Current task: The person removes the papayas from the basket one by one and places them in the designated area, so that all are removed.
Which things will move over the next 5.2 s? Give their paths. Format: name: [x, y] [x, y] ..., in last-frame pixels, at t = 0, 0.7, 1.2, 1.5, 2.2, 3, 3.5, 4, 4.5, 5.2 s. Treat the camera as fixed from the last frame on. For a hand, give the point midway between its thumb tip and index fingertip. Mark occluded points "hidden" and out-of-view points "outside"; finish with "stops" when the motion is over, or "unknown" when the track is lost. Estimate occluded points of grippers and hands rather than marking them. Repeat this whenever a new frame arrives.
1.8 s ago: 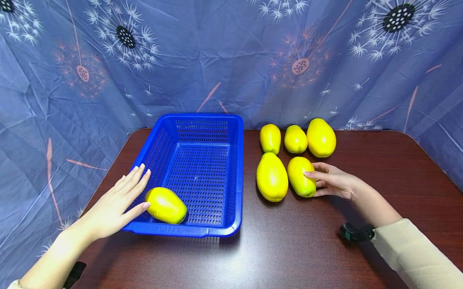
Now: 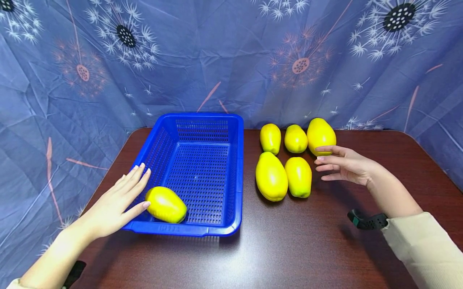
right hand: [322, 155] [282, 139] [243, 136] [219, 138] [184, 150] [167, 177] [165, 193] [162, 205] [165, 205] [164, 201]

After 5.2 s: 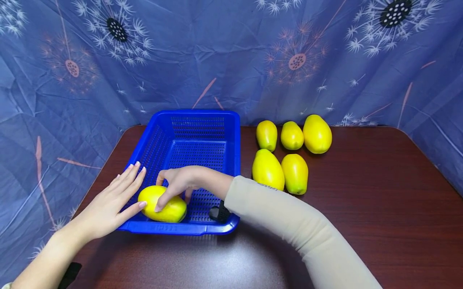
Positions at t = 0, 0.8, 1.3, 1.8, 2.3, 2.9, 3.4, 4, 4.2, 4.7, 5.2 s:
yellow papaya: [162, 204] [167, 194] [174, 183] [192, 168] [217, 159] [254, 151] [286, 149] [314, 155] [320, 158] [328, 164] [326, 173]
right hand: [160, 200] [165, 188] [174, 175] [194, 159] [221, 148] [260, 141] [295, 139] [325, 147] [330, 150] [337, 157] [336, 165]

